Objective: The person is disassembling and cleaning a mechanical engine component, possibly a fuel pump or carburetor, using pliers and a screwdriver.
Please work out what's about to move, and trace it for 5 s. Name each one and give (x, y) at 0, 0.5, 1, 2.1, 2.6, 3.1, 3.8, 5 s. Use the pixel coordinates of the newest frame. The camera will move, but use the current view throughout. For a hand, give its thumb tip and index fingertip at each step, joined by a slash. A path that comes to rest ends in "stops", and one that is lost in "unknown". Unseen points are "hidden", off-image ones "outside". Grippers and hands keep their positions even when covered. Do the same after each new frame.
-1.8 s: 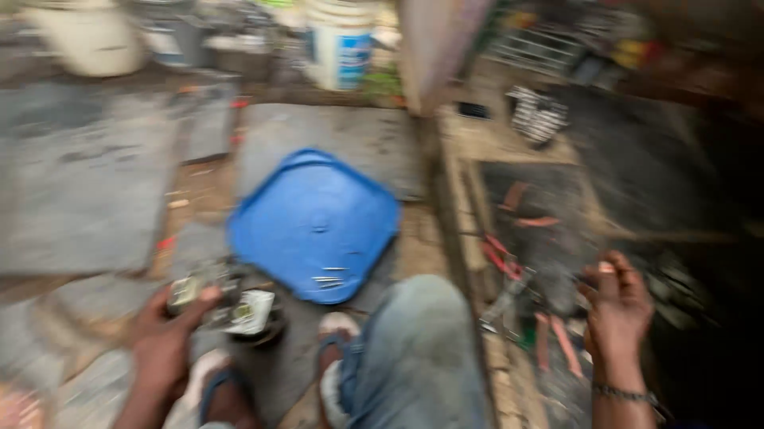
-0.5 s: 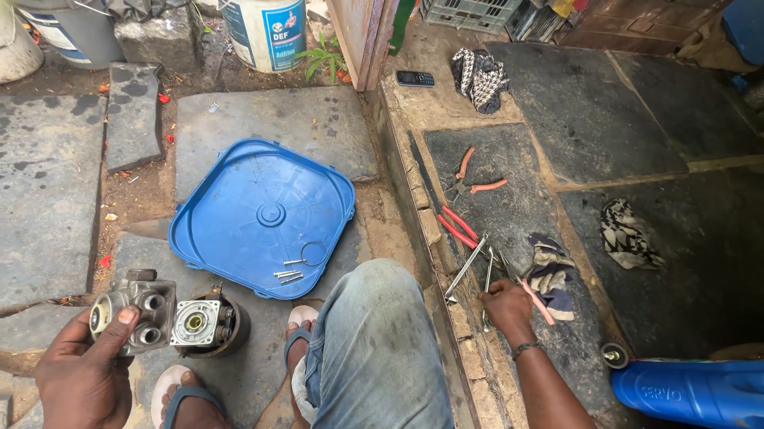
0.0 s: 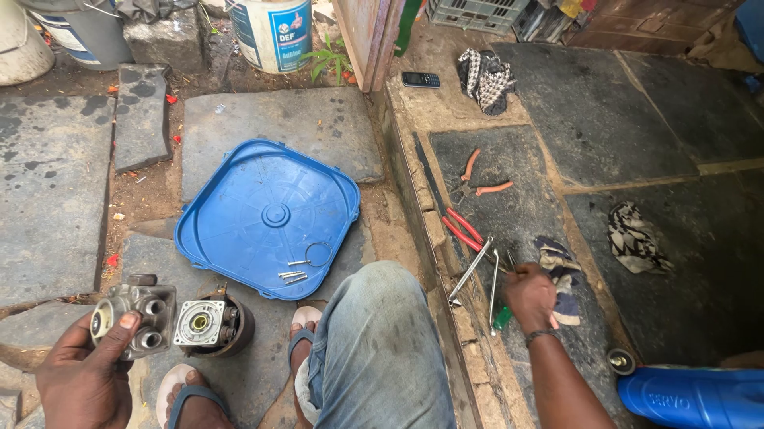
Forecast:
metal pump housing: (135, 319) (149, 309) (177, 309) (129, 329) (117, 334) (140, 325) (166, 324) (182, 316)
orange-handled circlip pliers: (474, 184) (474, 184) (474, 184) (474, 184) (474, 184) (423, 185) (154, 191) (155, 207)
green-handled screwdriver: (503, 313) (525, 322) hidden (527, 310) stops
left hand: (130, 319)/(119, 306) (174, 317)/(130, 292) (202, 325)/(152, 282) (154, 340)/(128, 313) (151, 338)/(105, 326) (161, 326)/(135, 321) (158, 319)/(165, 316) (213, 321)/(175, 308)
right hand: (510, 276)/(516, 271) (522, 307)/(529, 298) (507, 268)/(522, 261) (523, 247)/(531, 245) (443, 186)/(461, 190) (456, 150)/(450, 145) (255, 205)/(237, 169) (232, 242)/(225, 195)

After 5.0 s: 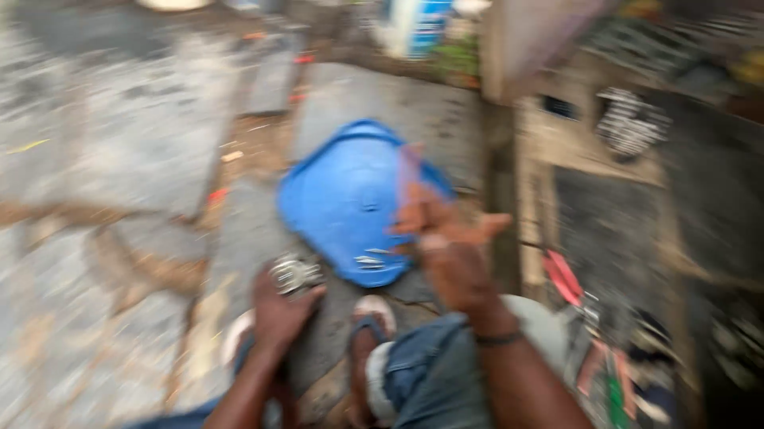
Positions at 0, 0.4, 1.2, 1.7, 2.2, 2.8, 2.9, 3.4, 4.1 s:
metal pump housing: (295, 275) (299, 270) (305, 276) (262, 254) (250, 270) (266, 281) (270, 283) (285, 291) (277, 283)
orange-handled circlip pliers: (436, 209) (413, 227) (495, 211) (473, 219) (474, 228) (463, 233) (461, 233) (459, 233) (449, 241)
left hand: (322, 290)/(288, 265) (327, 290)/(270, 254) (315, 295)/(282, 256) (289, 266)/(242, 242) (226, 269)/(255, 262) (248, 275)/(271, 272) (254, 278)/(273, 274) (270, 285)/(288, 283) (294, 287)/(270, 277)
right hand: (424, 243)/(412, 191) (378, 256)/(378, 206) (460, 216)/(451, 185) (452, 217)/(437, 184) (524, 208)/(444, 174) (558, 225)/(459, 171) (558, 227)/(459, 169) (556, 231)/(458, 171) (522, 230)/(456, 174)

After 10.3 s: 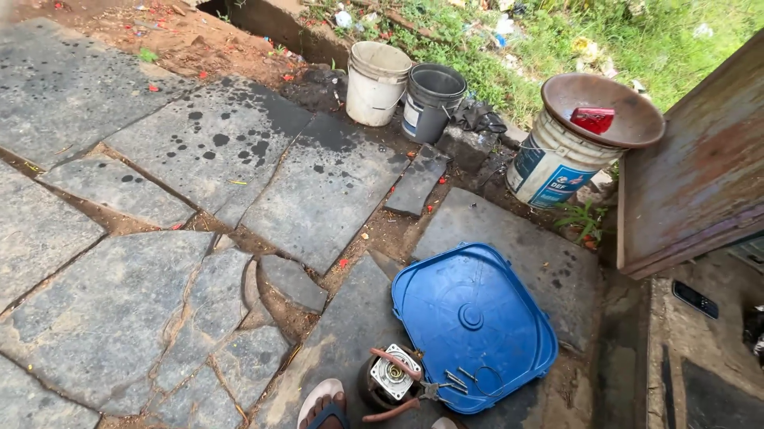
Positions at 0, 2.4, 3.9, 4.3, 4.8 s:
metal pump housing: hidden (509, 401) (426, 361) (411, 363) (406, 341)

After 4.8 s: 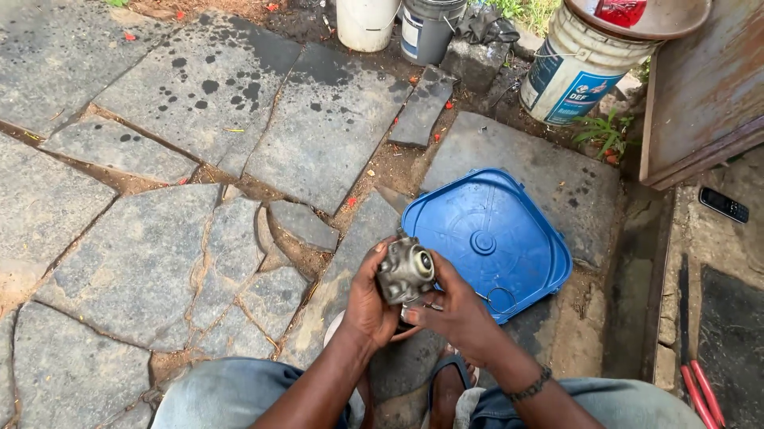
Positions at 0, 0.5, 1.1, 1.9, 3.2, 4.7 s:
metal pump housing: (406, 271) (413, 284) (397, 285) (399, 290) (409, 291) (414, 292)
orange-handled circlip pliers: (408, 331) (408, 331) (408, 331) (514, 239) (538, 219) (425, 234)
left hand: (380, 246)/(401, 239) (401, 257)/(404, 260) (388, 274)/(384, 281) (405, 300)/(386, 285) (417, 308)/(392, 284) (430, 297)/(421, 292)
right hand: (406, 314)/(419, 256) (427, 296)/(422, 270) (418, 304)/(430, 271) (517, 258)/(511, 259) (528, 248)/(528, 239) (500, 224)/(442, 212)

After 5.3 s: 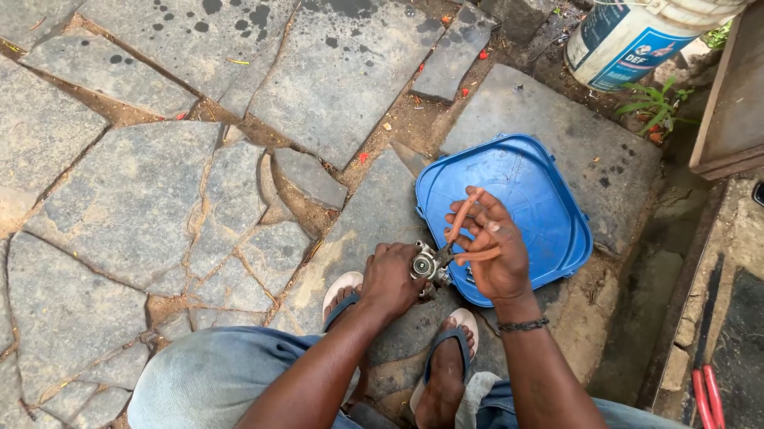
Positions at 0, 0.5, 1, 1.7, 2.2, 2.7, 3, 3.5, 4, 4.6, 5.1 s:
orange-handled circlip pliers: (463, 238) (453, 237) (443, 236) (449, 248) (440, 244) (440, 241) (438, 243) (433, 243) (433, 245) (434, 245) (450, 242)
left hand: (424, 282)/(418, 250) (424, 283)/(417, 253) (423, 284)/(417, 252) (424, 282)/(419, 250) (435, 273)/(429, 258) (422, 284)/(415, 254) (423, 285)/(414, 254) (424, 286)/(416, 261) (419, 289)/(412, 266) (417, 286)/(411, 262) (416, 287)/(409, 258)
right hand: (490, 220)/(470, 190) (474, 221)/(457, 189) (443, 228)/(440, 186) (459, 247)/(455, 206) (444, 259)/(450, 201) (454, 244)/(444, 206) (451, 247)/(436, 221) (447, 225)/(429, 222) (450, 223)/(433, 223) (450, 221)/(432, 222) (466, 209)/(469, 192)

